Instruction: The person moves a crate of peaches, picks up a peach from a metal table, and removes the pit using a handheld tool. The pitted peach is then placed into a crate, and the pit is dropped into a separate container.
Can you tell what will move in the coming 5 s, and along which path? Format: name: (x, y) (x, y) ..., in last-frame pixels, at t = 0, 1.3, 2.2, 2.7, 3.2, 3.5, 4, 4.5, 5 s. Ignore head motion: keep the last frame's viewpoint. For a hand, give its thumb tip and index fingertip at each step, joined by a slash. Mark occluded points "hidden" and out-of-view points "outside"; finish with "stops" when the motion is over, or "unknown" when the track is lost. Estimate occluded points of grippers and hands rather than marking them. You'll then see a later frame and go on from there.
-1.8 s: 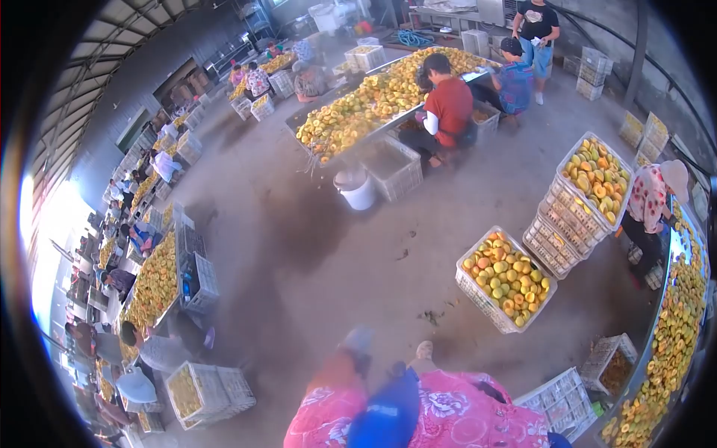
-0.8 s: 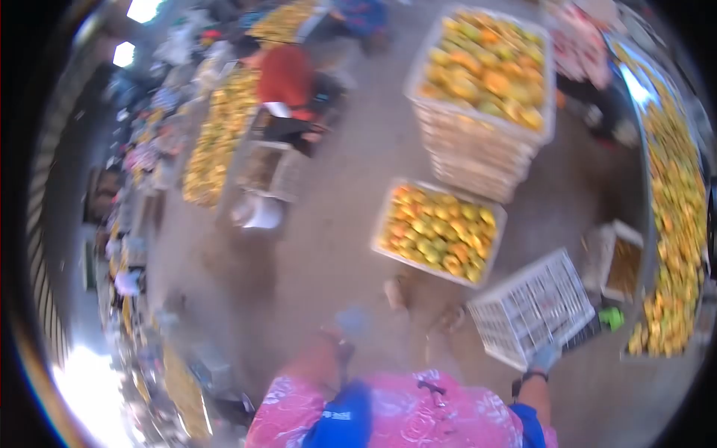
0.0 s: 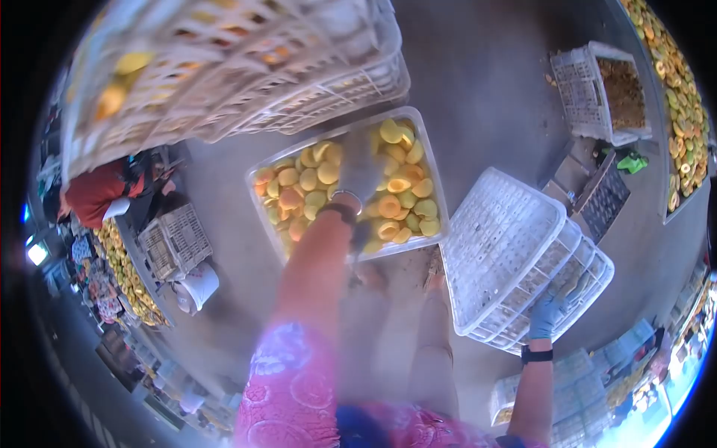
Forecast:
empty white plastic crate: (524, 263) (521, 258) (526, 257) (524, 262) (523, 265) (522, 270) (526, 277) (517, 217) (533, 133)
left hand: (385, 157)/(365, 130) (352, 161)/(343, 137) (284, 176)/(269, 165) (381, 173)/(369, 150) (402, 205)/(387, 181) (406, 207)/(393, 180) (316, 337)/(308, 321) (320, 372)/(319, 365) outside/(153, 436)
right hand: (557, 279)/(582, 267) (554, 279)/(579, 266) (553, 279)/(571, 268) (556, 278)/(580, 265) (557, 280)/(580, 267) (554, 283)/(579, 269) (576, 321)/(602, 310) (586, 286)/(569, 282) (650, 187)/(635, 179)

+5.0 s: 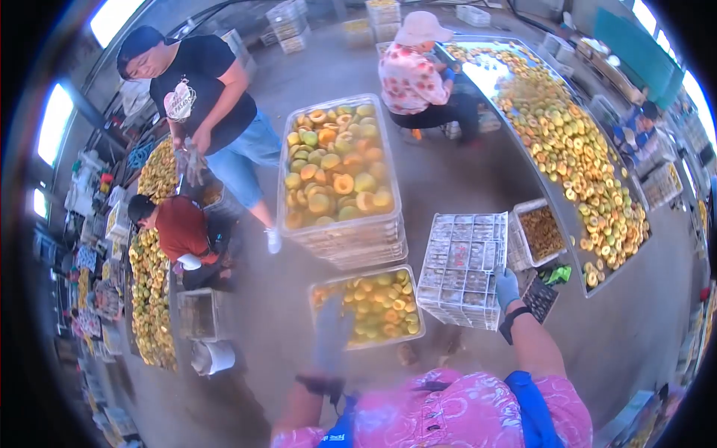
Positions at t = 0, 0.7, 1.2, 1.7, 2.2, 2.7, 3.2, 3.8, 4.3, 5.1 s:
empty white plastic crate: (464, 270) (463, 179) (462, 171) (473, 175) (481, 186) stops
left hand: (353, 312)/(345, 293) (400, 184)/(386, 162) (394, 187)/(380, 164) (399, 181)/(379, 166) (397, 185)/(381, 166) (390, 195)/(376, 170) (367, 164)/(363, 166) (532, 181)/(531, 181) (533, 165)/(532, 163) (553, 190)/(550, 189)
right hand: (497, 269)/(497, 270) (494, 164)/(497, 169) (455, 167)/(457, 171) (445, 172)/(452, 173) (468, 222)/(468, 224) (573, 278)/(573, 282) (549, 261)/(547, 263) (534, 299)/(528, 305) (580, 227)/(577, 231) (554, 300)/(557, 309)

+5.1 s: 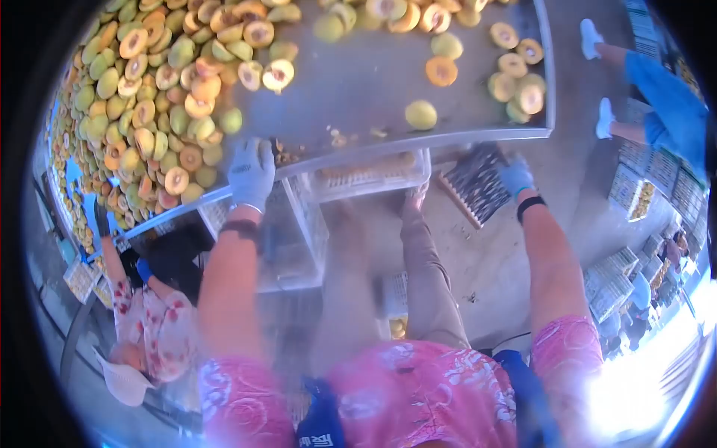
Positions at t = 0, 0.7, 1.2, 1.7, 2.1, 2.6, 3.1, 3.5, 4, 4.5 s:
small folding stool with dark woven seat: (478, 183) (463, 196) (442, 237) (384, 250) (382, 234) stops
left hand: (263, 147)/(258, 147) (271, 147)/(268, 147) (269, 148)/(266, 147) (268, 148)/(262, 143) (267, 149)/(261, 152) (264, 150)/(259, 151) (265, 149)/(258, 148) (216, 101)/(199, 88) (138, 68)/(118, 72) (139, 57)/(130, 59)
right hand: (498, 166)/(510, 157) (474, 181)/(480, 168) (446, 234)/(442, 214) (387, 246)/(393, 237) (393, 205)/(390, 194) unknown

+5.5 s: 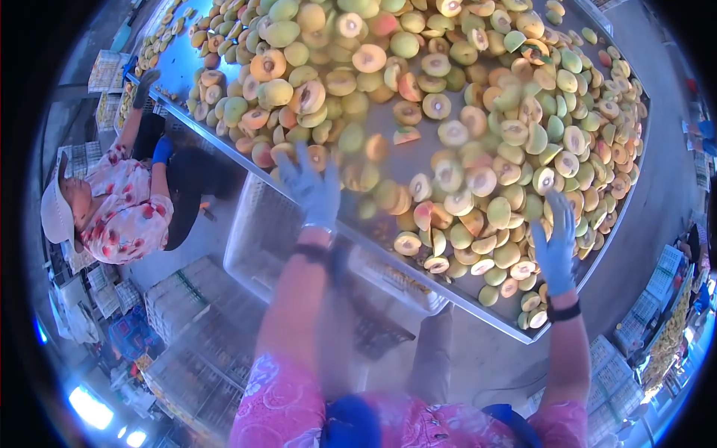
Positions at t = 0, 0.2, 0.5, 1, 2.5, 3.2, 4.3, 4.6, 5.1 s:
white crate of peach pits: (398, 282) (398, 282) (398, 282) (398, 282) hidden (407, 258) (416, 253) stops
metal pitting tool: hidden hidden hidden hidden hidden hidden (403, 268) (399, 289) (404, 318)
yellow peach half: hidden hidden hidden (347, 141) (360, 177) (352, 177) (357, 186) (370, 201) (386, 281)
left hand: (331, 162)/(302, 143) (401, 147)/(376, 123) (363, 119)/(340, 94) (418, 153)/(399, 119) (355, 185)/(361, 162) (338, 181)/(348, 173) (356, 197)/(351, 168) (373, 211)/(372, 191) (390, 291)/(398, 273)
right hand: (534, 221)/(549, 195) (495, 270)/(509, 243) (449, 303)/(453, 279) (398, 332)/(399, 321) (378, 329)/(372, 312) (428, 257)/(429, 248) (397, 283)/(408, 267) (390, 304)/(400, 291) (398, 328)/(401, 311)

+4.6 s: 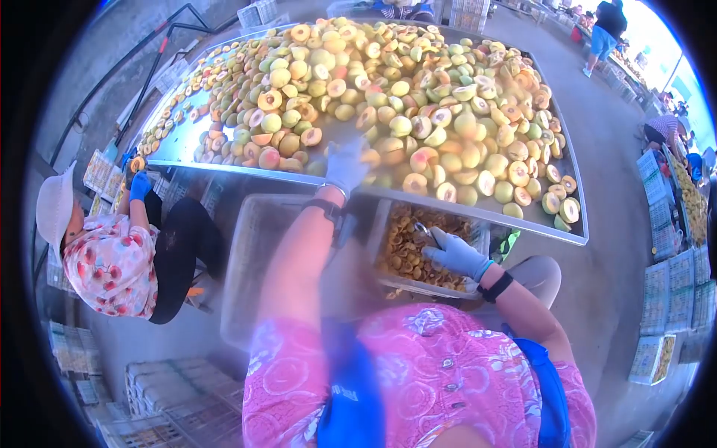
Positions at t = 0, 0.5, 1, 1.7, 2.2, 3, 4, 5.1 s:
metal pitting tool: (426, 232) (443, 214) (451, 234) (460, 230) (455, 233) (451, 245) (452, 237) (479, 255)
yellow peach half: (367, 158) (407, 191) (434, 214) (450, 217) (450, 221) (449, 232) (449, 225) (485, 242)
left hand: (373, 165)/(367, 145) (415, 195)/(414, 182) (442, 212)/(434, 191) (433, 198)/(452, 196) (434, 201)/(456, 201) (444, 209)/(453, 228) (434, 204)/(449, 210) (489, 207)/(487, 239)
right hand: (425, 253)/(429, 240) (443, 228)/(437, 216) (448, 240)/(447, 242) (458, 242)/(462, 236) (453, 244)/(453, 243) (450, 253)/(449, 249) (457, 239)/(437, 255) (485, 253)/(483, 275)

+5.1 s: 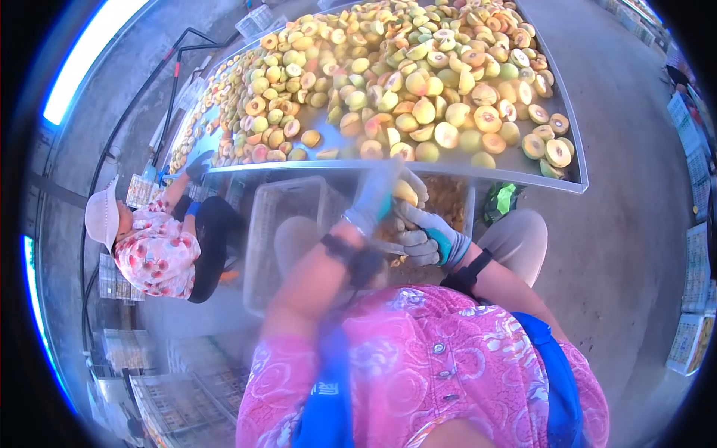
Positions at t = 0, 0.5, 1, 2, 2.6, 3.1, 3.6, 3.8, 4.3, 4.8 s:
empty white plastic crate: (286, 241) (286, 241) (286, 241) (292, 213) (282, 215) stops
metal pitting tool: (397, 208) (404, 193) (426, 212) (416, 215) (397, 207) (383, 199) (387, 189) (386, 192) (380, 195) (393, 209)
yellow peach half: (403, 194) (353, 174) (276, 251) (310, 187) stops
orange-yellow peach half: hidden hidden hidden hidden (327, 153) (332, 151) (368, 179) (376, 178) (371, 187) (386, 199)
left hand: (402, 157)/(416, 192) (325, 154)/(351, 153) (270, 243)/(270, 242) (333, 244)/(333, 232) (329, 149)/(317, 148) (330, 150)/(336, 143) (365, 176)/(375, 161) (367, 177)/(379, 166) (367, 187)/(383, 173) (381, 176)/(399, 190)
right hand: (406, 205)/(403, 228) (421, 197)/(410, 216) (425, 203)/(421, 218) (414, 209)/(414, 226) (395, 205)/(396, 220) (378, 209)/(385, 209) (382, 203)/(393, 197) (382, 204)/(393, 197) (376, 207)/(388, 200) (388, 221)/(396, 213)

